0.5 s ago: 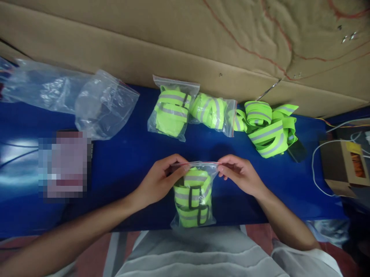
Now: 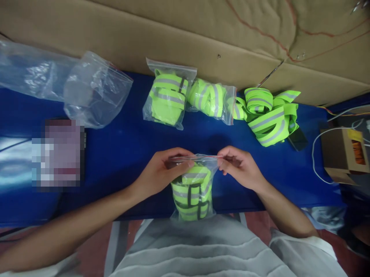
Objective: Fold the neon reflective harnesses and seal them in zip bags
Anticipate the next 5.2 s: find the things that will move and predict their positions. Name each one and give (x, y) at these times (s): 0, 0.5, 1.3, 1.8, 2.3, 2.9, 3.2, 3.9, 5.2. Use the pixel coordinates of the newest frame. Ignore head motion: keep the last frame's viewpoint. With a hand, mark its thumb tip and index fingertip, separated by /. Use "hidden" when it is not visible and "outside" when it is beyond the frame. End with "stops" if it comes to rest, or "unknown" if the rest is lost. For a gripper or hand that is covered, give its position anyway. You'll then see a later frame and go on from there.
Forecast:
zip bag with folded neon harness: (193, 189) (191, 190) (193, 197) (193, 197) (194, 200) (194, 202) (196, 195) (200, 174) (250, 93)
neon reflective harness with black buckle: (258, 103) (258, 103) (258, 103) (258, 103) (258, 103) (258, 103) (258, 103) (258, 103) (254, 125)
neon reflective harness: (273, 124) (273, 124) (273, 124) (273, 124) (273, 124) (273, 124) (273, 124) (273, 124) (259, 140)
left hand: (197, 163)/(194, 161) (193, 161)/(194, 163) (198, 168)/(196, 168) (199, 169)/(198, 170) (199, 170)/(199, 173) (200, 171)/(199, 174) (193, 162)/(196, 165) (193, 164)/(190, 137) (239, 93)/(239, 80)
right hand: (216, 161)/(217, 162) (213, 163)/(213, 164) (208, 167)/(210, 168) (207, 168)/(208, 168) (205, 172)/(205, 172) (203, 173)/(202, 175) (208, 168)/(205, 164) (226, 150)/(218, 148) (245, 91)/(242, 96)

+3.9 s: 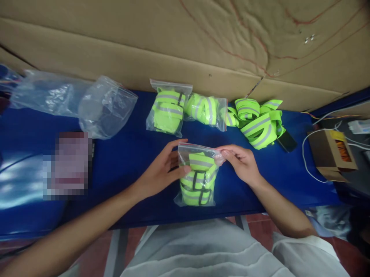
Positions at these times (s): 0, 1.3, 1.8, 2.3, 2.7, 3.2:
zip bag with folded neon harness: (198, 175) (237, 102) (232, 91) (231, 94) (223, 97) (203, 114)
neon reflective harness with black buckle: (247, 112) (245, 130) (244, 130) (243, 129) (246, 131) (244, 128)
neon reflective harness: (264, 130) (251, 143) (254, 144) (256, 145) (256, 149) (254, 151)
left hand: (191, 166)/(188, 143) (228, 103)/(227, 93) (220, 97)/(221, 82) (221, 99)/(223, 85) (214, 97)/(218, 81) (197, 115)/(202, 99)
right hand: (221, 152)/(213, 151) (234, 102)/(232, 105) unknown

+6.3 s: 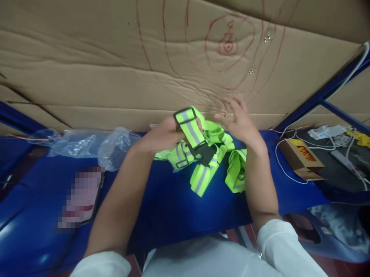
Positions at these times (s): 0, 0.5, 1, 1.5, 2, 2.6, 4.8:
neon reflective harness with black buckle: (202, 148) (202, 127) (208, 139) (203, 148) (205, 147) (205, 153) (170, 143)
left hand: (200, 136)/(201, 131) (181, 115)/(182, 112) (195, 130)/(202, 114) (186, 130)/(187, 122) (184, 140)/(190, 120) (101, 215)/(62, 200) unknown
right hand: (216, 114)/(221, 99) (207, 131)/(208, 103) (200, 133)/(195, 107) (199, 137)/(192, 114) (205, 140)/(201, 122) (203, 151)/(196, 134) (333, 123)/(317, 120)

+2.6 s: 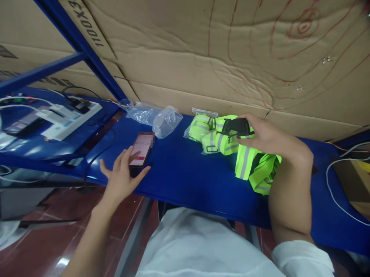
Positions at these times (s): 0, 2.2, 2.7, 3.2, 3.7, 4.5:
neon reflective harness with black buckle: (238, 142) (204, 128) (201, 141) (195, 168) (219, 174) (219, 176)
right hand: (238, 140)/(234, 122) outside unknown

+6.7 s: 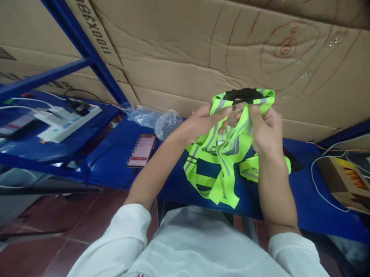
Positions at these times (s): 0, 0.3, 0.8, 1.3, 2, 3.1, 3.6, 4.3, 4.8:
neon reflective harness with black buckle: (224, 146) (228, 146) (216, 142) (212, 153) (221, 151) (225, 148) (221, 145) (228, 140) (223, 138)
left hand: (239, 108)/(238, 115) (243, 122)/(239, 122) (236, 120)/(235, 104) (229, 133)/(232, 121) (248, 148)/(251, 141) (243, 149)/(245, 145) (239, 144)/(239, 136) (242, 146)/(241, 150) (242, 140)/(241, 144)
right hand: (253, 104)/(236, 107) (254, 104)/(242, 108) (237, 106)/(224, 101) (228, 123)/(223, 110) (250, 103)/(244, 109) (256, 103)/(253, 100) (231, 134)/(232, 128) (252, 106)/(243, 107) (232, 119)/(231, 110)

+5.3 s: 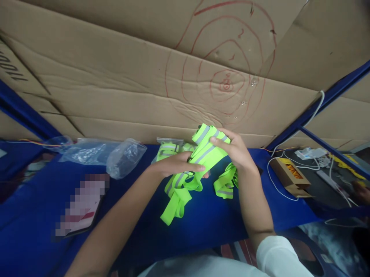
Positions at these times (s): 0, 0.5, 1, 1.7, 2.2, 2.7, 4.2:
neon reflective harness with black buckle: (197, 162) (194, 163) (197, 165) (192, 142) (181, 157) (184, 153) (190, 148)
left hand: (208, 170)/(209, 170) (204, 175)/(204, 171) (199, 179)/(198, 172) (197, 158)/(196, 149) (189, 165)/(188, 155) (197, 165)/(196, 151) (195, 159)/(196, 149)
right hand: (208, 140)/(208, 135) (204, 147)/(202, 145) (203, 154)/(200, 148) (199, 122)/(196, 120) (182, 161)/(184, 144) (186, 144)/(188, 135) (195, 141)/(190, 136)

